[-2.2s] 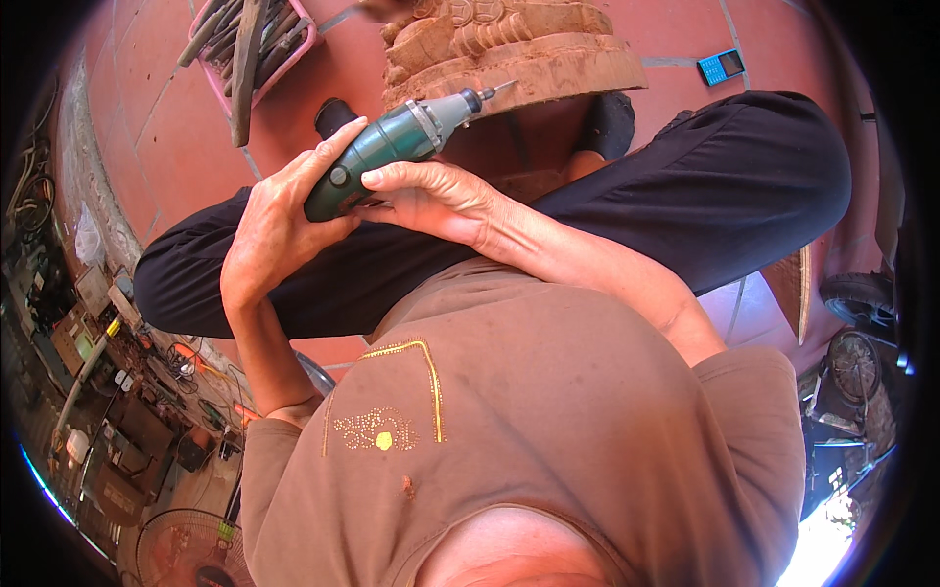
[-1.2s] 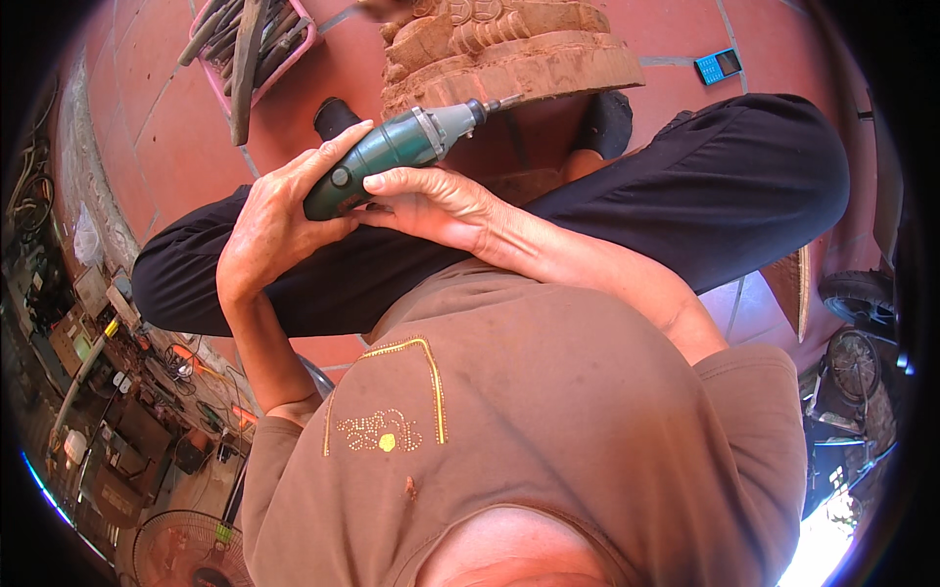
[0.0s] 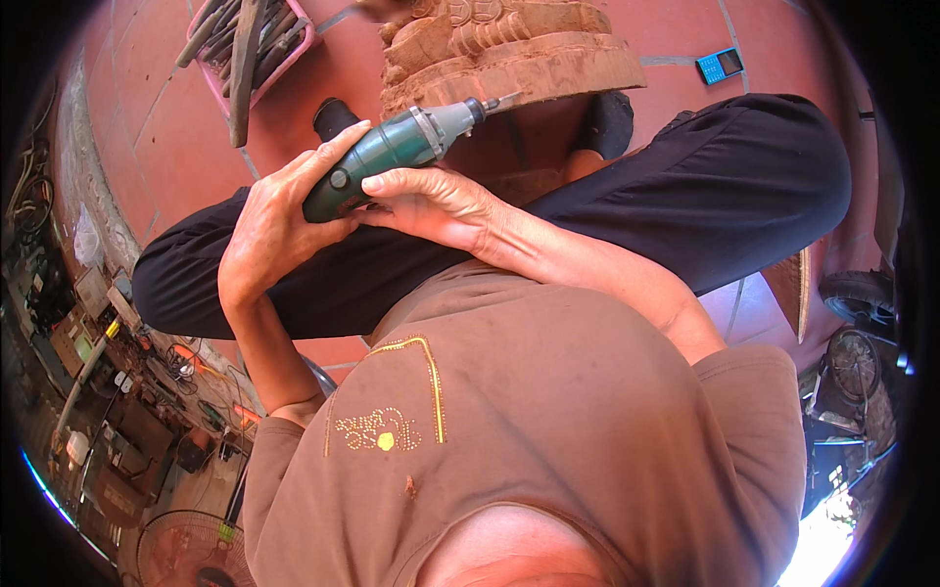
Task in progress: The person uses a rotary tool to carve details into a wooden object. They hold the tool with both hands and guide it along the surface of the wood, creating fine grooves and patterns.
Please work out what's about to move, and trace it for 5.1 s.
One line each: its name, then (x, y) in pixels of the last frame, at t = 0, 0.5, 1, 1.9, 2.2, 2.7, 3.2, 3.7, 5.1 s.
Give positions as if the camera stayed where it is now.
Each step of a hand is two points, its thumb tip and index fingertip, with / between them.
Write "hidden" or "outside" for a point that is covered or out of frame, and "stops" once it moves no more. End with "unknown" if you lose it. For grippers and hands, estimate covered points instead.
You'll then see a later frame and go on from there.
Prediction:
green rotary tool: (394, 148) (393, 140) (391, 133) (388, 130) (391, 133) (392, 148) (395, 153) (393, 143) (394, 155)
right hand: (367, 187)/(344, 159) (365, 180)/(342, 150) (363, 173)/(339, 145) (364, 167)/(340, 145) (363, 175)/(340, 147) (366, 187)/(343, 159) (369, 192)/(344, 162) (365, 182)/(341, 154) (367, 194)/(344, 167)

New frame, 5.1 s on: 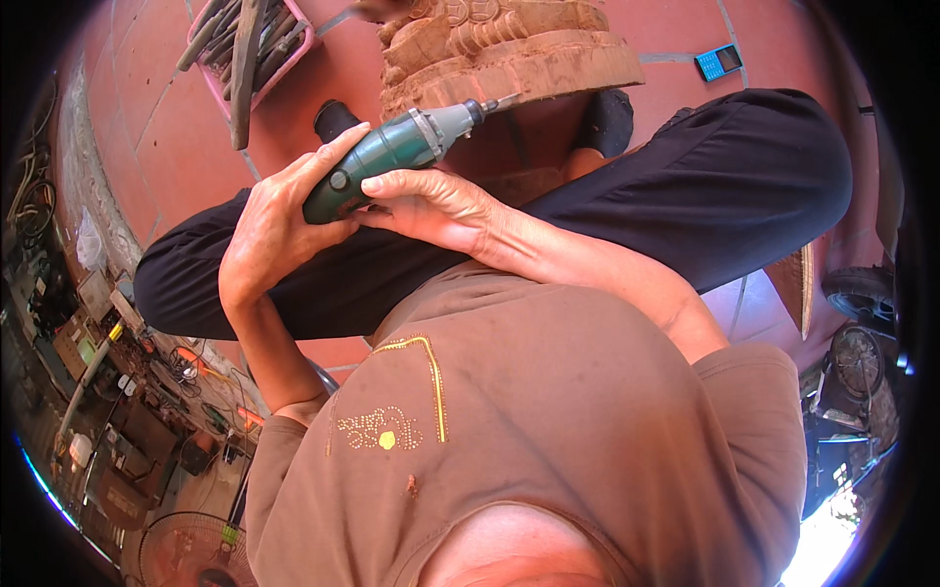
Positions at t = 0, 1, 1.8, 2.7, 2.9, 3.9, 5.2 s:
green rotary tool: (394, 150) (389, 134) (386, 126) stops
left hand: (349, 220)/(365, 121) (340, 214)/(355, 110) stops
right hand: (367, 188)/(344, 162) (362, 174)/(337, 148) (360, 165)/(337, 141) stops

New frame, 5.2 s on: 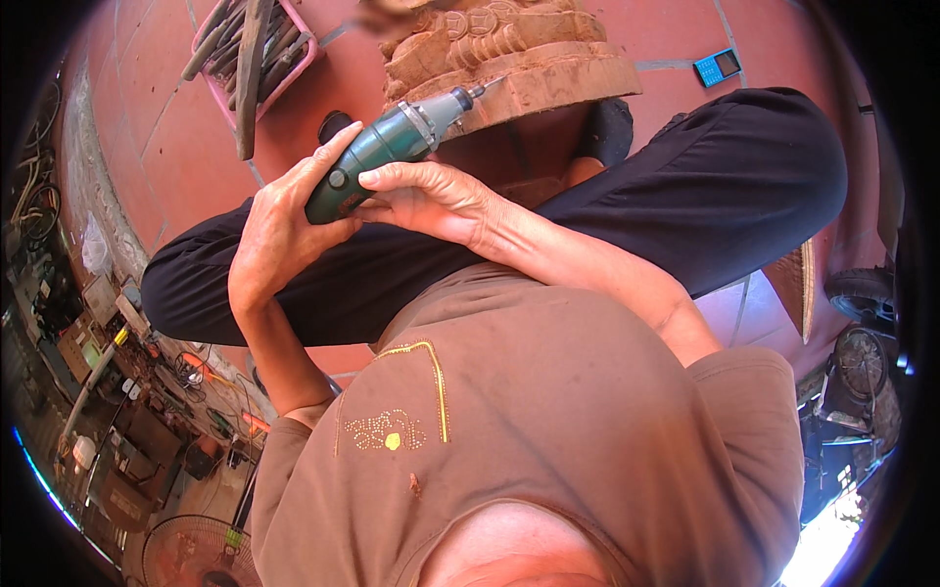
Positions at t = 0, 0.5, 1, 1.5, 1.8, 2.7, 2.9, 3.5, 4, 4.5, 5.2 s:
green rotary tool: (391, 142) (393, 152) (391, 150) (391, 152) (392, 159) (392, 151) (394, 157) (400, 165) (394, 152) stops
left hand: (347, 221)/(358, 121) (349, 231)/(358, 133) (347, 227)/(354, 130) (348, 231)/(358, 130) (346, 238)/(359, 136) (347, 231)/(357, 130) (350, 235)/(363, 135) (354, 241)/(364, 141) (350, 231)/(360, 129) (347, 222)/(354, 121) (348, 229)/(357, 129)
right hand: (366, 180)/(345, 160) (368, 189)/(349, 168) (366, 186)/(345, 165) (368, 189)/(347, 168) (365, 200)/(347, 172) (367, 188)/(346, 168) (370, 195)/(350, 172) (374, 202)/(354, 177) (370, 188)/(348, 167) (365, 177)/(344, 158) (366, 187)/(345, 166)

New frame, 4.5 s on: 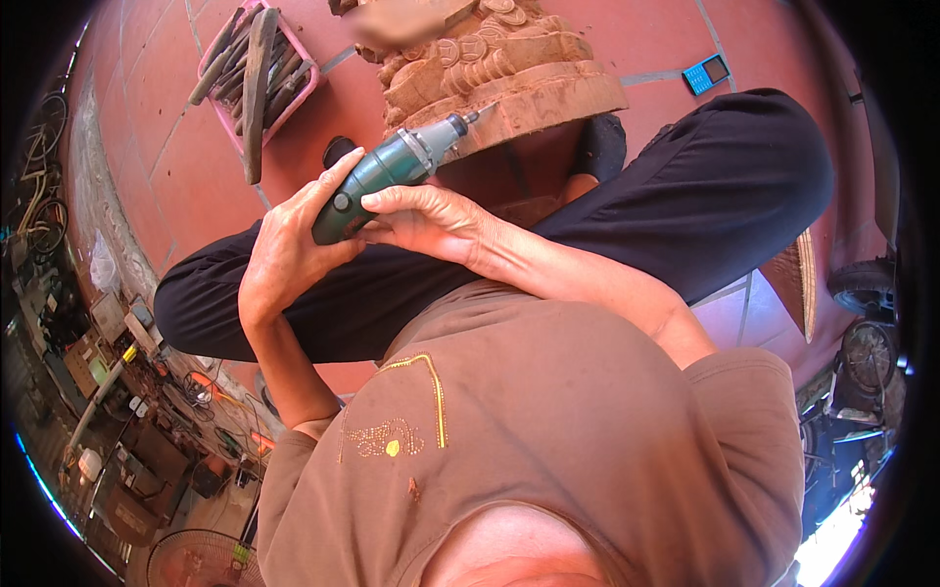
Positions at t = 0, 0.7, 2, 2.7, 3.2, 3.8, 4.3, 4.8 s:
green rotary tool: (391, 167) (393, 173) (394, 184) stops
left hand: (352, 244)/(357, 148) (354, 251)/(360, 155) (351, 259)/(360, 163) (355, 260)/(365, 166) stops
right hand: (368, 202)/(348, 183) (369, 210)/(349, 191) (371, 218)/(351, 200) (373, 223)/(352, 203) (375, 224)/(355, 201) stops

